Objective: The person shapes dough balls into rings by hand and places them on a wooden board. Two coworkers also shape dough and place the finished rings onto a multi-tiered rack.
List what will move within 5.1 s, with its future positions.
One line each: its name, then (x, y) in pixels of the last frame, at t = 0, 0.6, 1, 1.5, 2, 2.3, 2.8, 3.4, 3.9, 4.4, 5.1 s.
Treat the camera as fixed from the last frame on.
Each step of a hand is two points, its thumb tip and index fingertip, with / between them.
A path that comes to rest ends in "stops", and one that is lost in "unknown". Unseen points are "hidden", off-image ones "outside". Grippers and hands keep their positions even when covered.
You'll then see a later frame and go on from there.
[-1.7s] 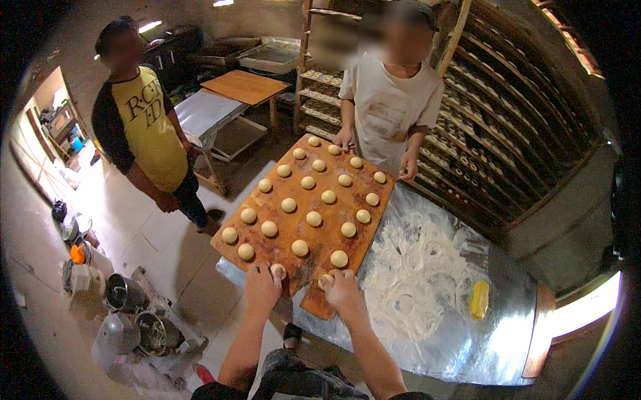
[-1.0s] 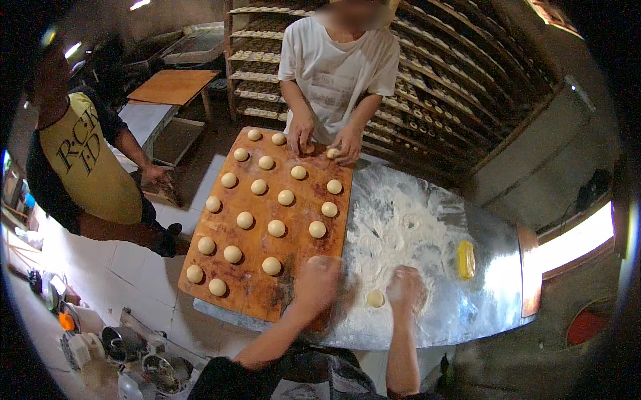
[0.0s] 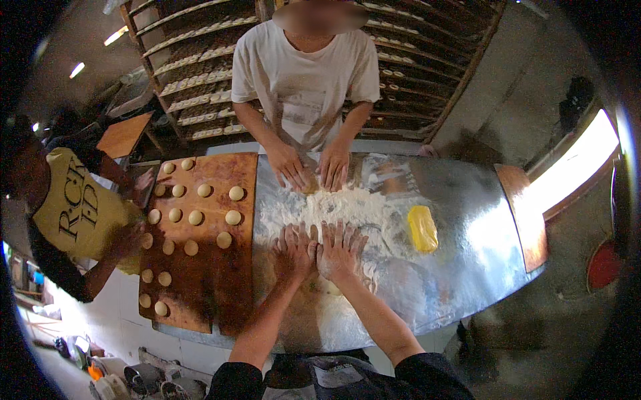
dough piece: (335, 285) (332, 284) (329, 283) (305, 309) (288, 328) (324, 330) (357, 328) (335, 333) (259, 316) (236, 315) (233, 316)
dough piece: (264, 272) (283, 271) (295, 271) stops
dough piece: (299, 268) (317, 265) (330, 262) stops
left hand: (309, 244)/(307, 223) (299, 270)/(287, 257) (305, 291)/(302, 285) (312, 315)/(307, 302) (274, 317)/(276, 300) (314, 310)/(313, 304) (343, 312)/(343, 310) (320, 312)/(310, 299) (254, 300)/(253, 286) (234, 314)/(223, 287) (256, 301)/(250, 286)
right hand: (321, 246)/(325, 225) (324, 267)/(330, 242) (328, 287)/(337, 277) (315, 305)/(329, 277) (317, 311)/(306, 297) (325, 308)/(321, 291) (369, 313)/(351, 294) (349, 303)/(319, 294) (269, 293)/(263, 278) (248, 306)/(253, 279) (299, 295)/(303, 281)

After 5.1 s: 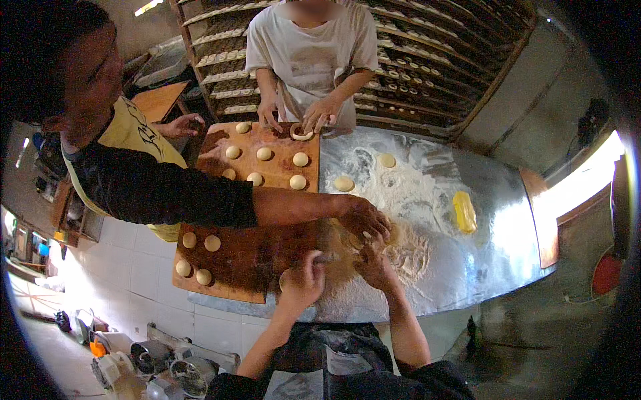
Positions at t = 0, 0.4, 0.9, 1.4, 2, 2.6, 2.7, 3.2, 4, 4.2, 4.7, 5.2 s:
dough piece: (378, 266) (389, 267) (406, 266) (409, 284) (359, 271) (316, 249) (317, 235) (299, 244) stops
dough piece: (360, 238) (360, 238) (360, 238) (360, 238) (360, 238) (360, 238) (360, 238) (360, 238) (379, 255) (391, 256) (412, 277) (389, 276)
left hand: (318, 268)/(315, 252) (390, 274)/(381, 265) (392, 266)/(389, 251) (391, 270)/(388, 265) (350, 261)/(346, 255) (313, 231)/(313, 226) (308, 218)/(304, 213) (294, 246)/(282, 220) (377, 262)/(369, 256) (387, 263)/(386, 248) (398, 268)/(389, 260) (369, 269)/(365, 265)
right hand: (358, 264)/(363, 250) (391, 275)/(396, 247) (413, 272)/(402, 249) (414, 261)/(394, 252) (362, 263)/(356, 235) (322, 230)/(318, 217) (315, 218)/(320, 208) (307, 242)/(320, 215) (380, 262)/(388, 240) (389, 245)/(398, 224) (416, 260)/(400, 249) (395, 250)/(372, 243)

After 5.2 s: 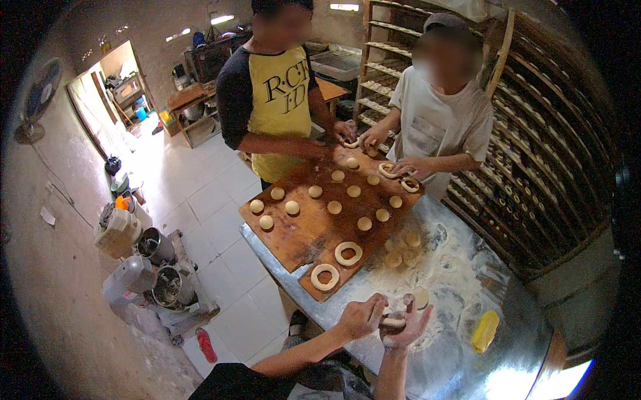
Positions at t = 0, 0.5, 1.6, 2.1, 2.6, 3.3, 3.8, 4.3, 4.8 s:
dough piece: (394, 322) (342, 278) (303, 253) stops
dough piece: (419, 298) (419, 298) (419, 298) (413, 296) (422, 322) (410, 313) (366, 272) (343, 238) (326, 232)
left hand: (384, 306)/(383, 303) (339, 266)/(342, 261) (296, 254)/(300, 232) (380, 289)/(382, 281) (409, 324)/(414, 313) (403, 315)/(403, 305) (366, 266)/(366, 264) (343, 231)/(343, 232) (326, 224)/(325, 204)
right hand: (414, 307)/(401, 292) (357, 266)/(349, 251) (325, 262)/(346, 247) (407, 299)/(420, 298) (418, 310)/(441, 301) (431, 315)/(416, 301) (386, 271)/(372, 258) (353, 233)/(352, 224) (339, 230)/(364, 217)

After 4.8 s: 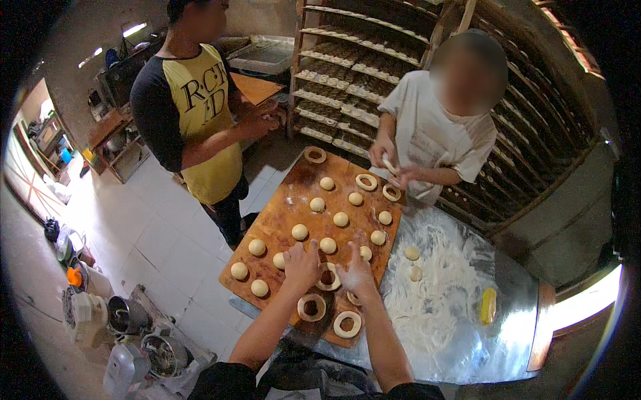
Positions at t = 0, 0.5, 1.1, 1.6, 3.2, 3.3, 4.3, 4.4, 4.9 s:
dough piece: (259, 288) (260, 286) (412, 323) hidden (427, 335) (426, 334) (330, 303) (317, 302) (281, 298)
dough piece: (280, 260) (282, 261) (439, 319) hidden hidden hidden (413, 319) stops
left hand: (319, 262)/(312, 240) (270, 286)/(258, 276) (406, 328)/(408, 317) (423, 297)/(430, 283) (417, 333)/(419, 323) (413, 329)/(412, 321) (318, 287)/(316, 279) (316, 286)/(314, 277) (271, 259)/(254, 248)
right hand: (336, 266)/(356, 242) (287, 260)/(292, 254) (433, 316)/(437, 309) (432, 301)/(447, 287) (437, 327)/(428, 317) (435, 329)/(423, 318) (337, 286)/(313, 276) (310, 290)/(312, 268) (293, 257)/(309, 234)

